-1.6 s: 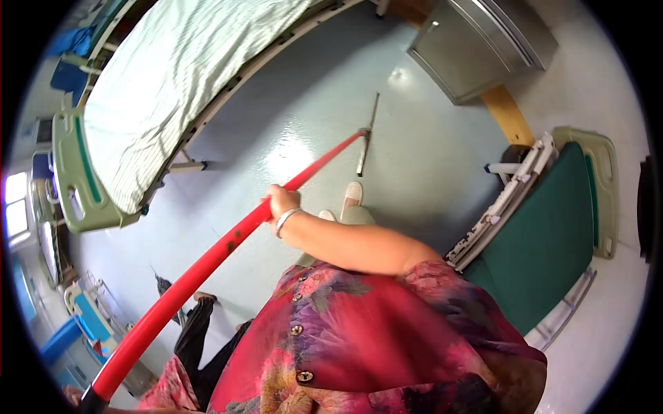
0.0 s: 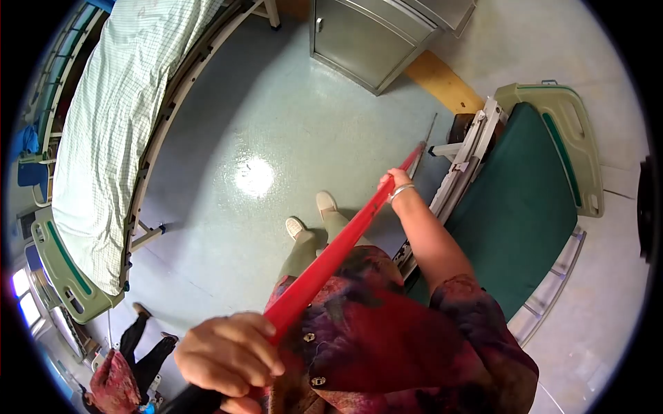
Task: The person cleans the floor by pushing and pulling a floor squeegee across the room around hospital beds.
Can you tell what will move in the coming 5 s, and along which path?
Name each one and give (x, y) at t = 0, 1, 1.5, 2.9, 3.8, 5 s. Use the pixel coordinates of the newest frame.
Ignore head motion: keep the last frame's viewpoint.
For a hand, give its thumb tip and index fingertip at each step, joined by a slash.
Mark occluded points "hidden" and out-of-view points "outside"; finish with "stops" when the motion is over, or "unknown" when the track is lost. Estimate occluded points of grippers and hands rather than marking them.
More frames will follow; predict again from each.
red-handled floor squeegee: (377, 202) (384, 178) (389, 162) (470, 22) (482, 30) (246, 255)

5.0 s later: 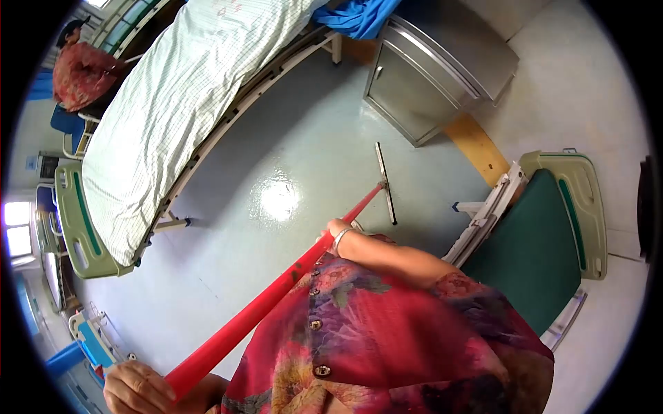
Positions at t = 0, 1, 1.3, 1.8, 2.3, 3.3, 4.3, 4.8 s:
red-handled floor squeegee: (317, 250) (304, 207) (210, 260) (141, 331) (154, 316) (288, 206) (159, 267) (166, 181)
left hand: outside (158, 296)/(168, 300) (109, 353)/(119, 357) (111, 411)/(116, 413) outside (112, 271)/(120, 274) unknown
right hand: (332, 224)/(331, 225) (339, 188)/(341, 191) (260, 226)/(263, 227) (168, 317)/(170, 317) (181, 297)/(185, 296) (343, 193)/(342, 194) (189, 259)/(192, 260) (208, 178)/(211, 181)

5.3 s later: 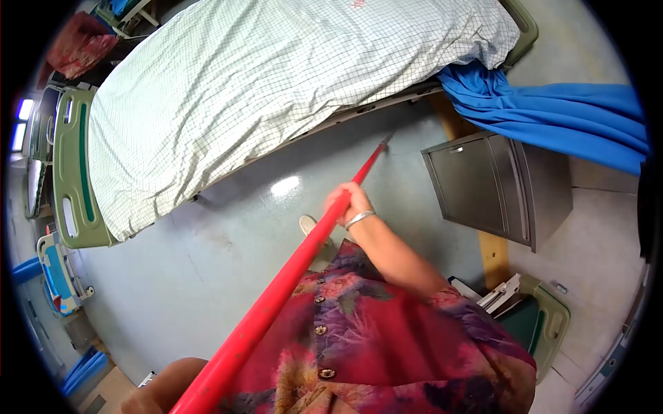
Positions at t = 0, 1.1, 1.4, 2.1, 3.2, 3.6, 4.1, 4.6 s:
red-handled floor squeegee: hidden (426, 122) (331, 186) (382, 207) (434, 95) (394, 166) (257, 309) (298, 271)

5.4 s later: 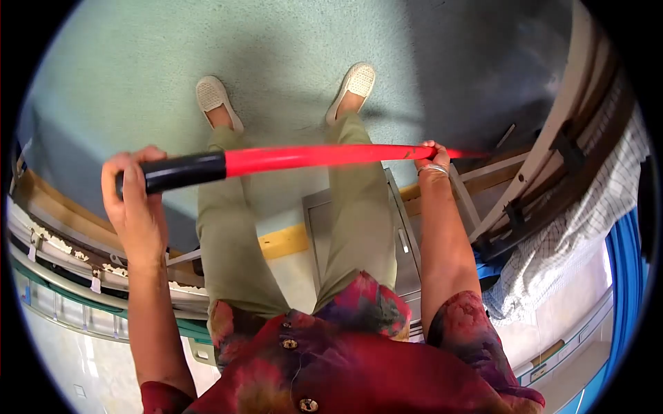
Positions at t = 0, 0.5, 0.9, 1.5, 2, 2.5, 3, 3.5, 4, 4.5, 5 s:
red-handled floor squeegee: (399, 152) (435, 116) (454, 129) (493, 193) hidden hidden hidden outside hidden hidden outside
left hand: (129, 166)/(135, 157) (315, 28)/(317, 27) (419, 62)/(415, 53) unknown
right hand: (434, 143)/(434, 143) (460, 132)/(461, 131) (470, 142)/(471, 141) (490, 129)/(481, 130) unknown

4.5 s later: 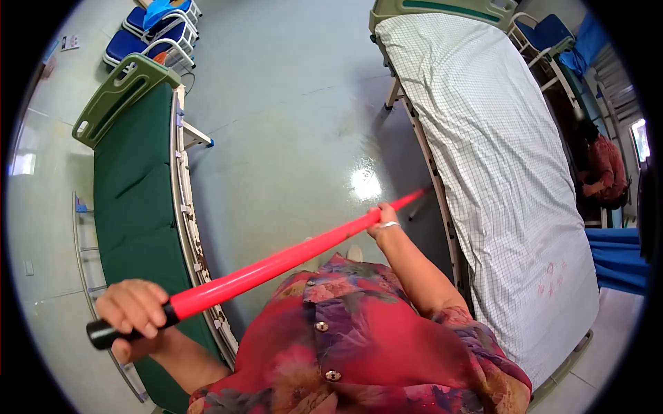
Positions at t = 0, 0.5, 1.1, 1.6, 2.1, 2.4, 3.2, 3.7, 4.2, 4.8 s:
red-handled floor squeegee: (360, 224) (434, 278) (412, 262) (380, 207) (308, 145) (306, 134) (278, 105) (303, 59) (260, 71) (217, 89)
left hand: (131, 347)/(127, 325) (349, 216)/(345, 198) (322, 235)/(316, 226) (263, 230)/(258, 223) (180, 237)/(170, 225) (178, 220)/(169, 202) (128, 149)/(142, 151) (150, 59)/(154, 54) (97, 83)/(108, 77) (75, 103)/(80, 105)
right hand: (379, 203)/(377, 208) (443, 279)/(438, 280) (427, 262)/(426, 263) (404, 204)/(403, 206) (334, 140)/(335, 142) (341, 132)/(342, 135) (331, 115)/(334, 121) (345, 94)/(346, 95) (314, 109)/(317, 110) (283, 120)/(285, 122)

